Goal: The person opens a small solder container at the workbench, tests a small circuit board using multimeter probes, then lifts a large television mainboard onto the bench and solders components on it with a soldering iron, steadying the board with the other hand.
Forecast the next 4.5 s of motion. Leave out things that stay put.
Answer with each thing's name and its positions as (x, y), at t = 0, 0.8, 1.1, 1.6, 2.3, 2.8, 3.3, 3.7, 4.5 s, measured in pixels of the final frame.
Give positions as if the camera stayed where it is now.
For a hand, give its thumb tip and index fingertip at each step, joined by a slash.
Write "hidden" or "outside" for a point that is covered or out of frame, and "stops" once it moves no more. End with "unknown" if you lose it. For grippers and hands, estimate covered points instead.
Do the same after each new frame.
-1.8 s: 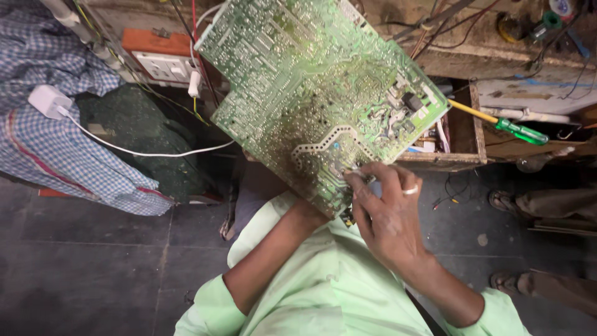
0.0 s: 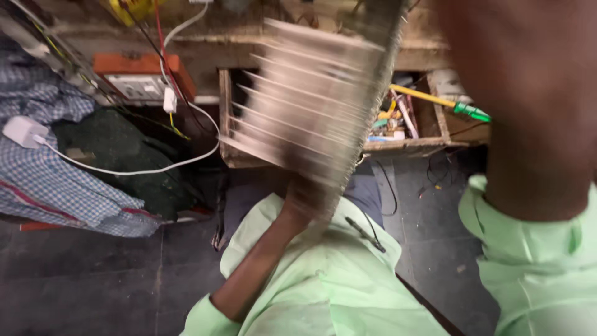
large television mainboard: (340, 107) (395, 141) (387, 148) (384, 150) (383, 152) (383, 152) (382, 152) (382, 152) (424, 147)
left hand: (319, 174)/(317, 157) (309, 150)/(304, 150) (306, 156)/(304, 152) (306, 152)/(309, 147) (306, 154)/(310, 153) (305, 152)/(308, 151) (305, 152)/(307, 151) (304, 156)/(310, 152) (294, 162)/(301, 149)
right hand: (472, 32)/outside (464, 101)/(481, 86) (462, 124)/(471, 98) (451, 126)/(462, 107) (456, 130)/(460, 104) (457, 130)/(461, 103) (455, 130)/(461, 103) (455, 129)/(463, 105) (544, 76)/(561, 34)

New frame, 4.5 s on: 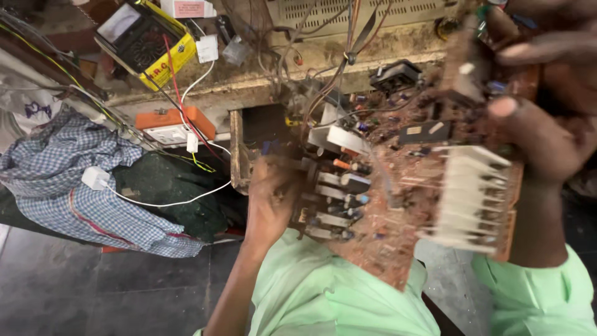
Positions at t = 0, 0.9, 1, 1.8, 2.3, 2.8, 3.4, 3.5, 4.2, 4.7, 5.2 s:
large television mainboard: (406, 168) (269, 154) (278, 154) (310, 143) (308, 139) stops
left hand: (295, 187)/(300, 175) (306, 190)/(337, 182) (309, 190)/(341, 183) (355, 211)/(363, 188) (357, 214)/(357, 184) (357, 214)/(356, 184) (342, 198)/(357, 181) (345, 199)/(359, 183) (359, 212)/(363, 190) (364, 211)/(365, 185) (360, 208)/(364, 180)

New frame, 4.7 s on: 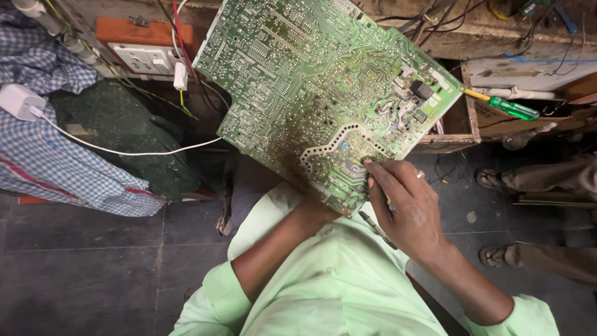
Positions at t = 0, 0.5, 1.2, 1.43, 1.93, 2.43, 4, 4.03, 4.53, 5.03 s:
right hand: (371, 183)/(367, 161) (371, 200)/(364, 165) (369, 197)/(365, 168) (369, 195)/(365, 168) (372, 198)/(364, 167) (397, 193)/(383, 173) outside outside outside outside

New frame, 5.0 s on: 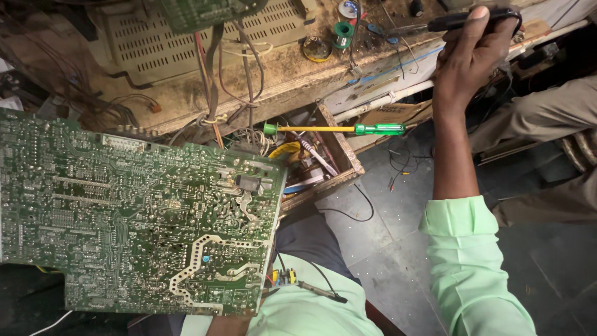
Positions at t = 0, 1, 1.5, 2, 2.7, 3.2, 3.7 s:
black-handled soldering iron: (452, 22) (405, 158) (380, 228) (351, 239) (343, 243) (345, 242) (339, 246)
right hand: (485, 16)/(471, 32) (489, 50)/(469, 58) (435, 241)/(418, 212) (389, 269)/(395, 226) (381, 276)/(387, 228) (384, 273)/(388, 225) (378, 273)/(383, 226)

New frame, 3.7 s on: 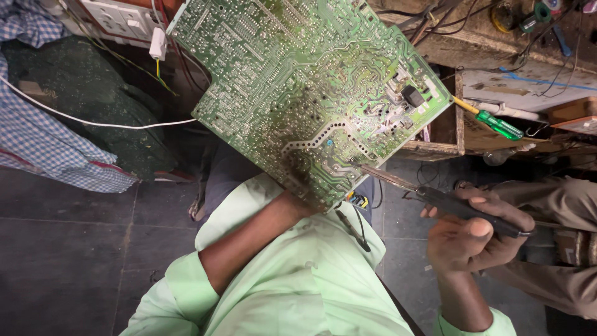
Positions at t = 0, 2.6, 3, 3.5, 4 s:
large television mainboard: hidden (289, 83) (293, 79) (333, 80) (351, 64)
right hand: (483, 234)/(493, 203) (524, 119)/(517, 113) (392, 144)/(390, 137) (422, 116)/(431, 101) (464, 100)/(476, 88)

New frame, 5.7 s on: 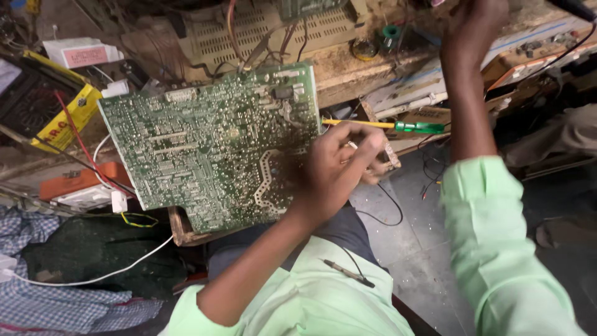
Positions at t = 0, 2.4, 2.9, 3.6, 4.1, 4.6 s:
black-handled soldering iron: (569, 7) hidden (574, 49) (558, 64) (517, 63) (422, 59)
left hand: (377, 141)/(378, 140) (341, 44)/(339, 18) (337, 42)/(338, 15) stops

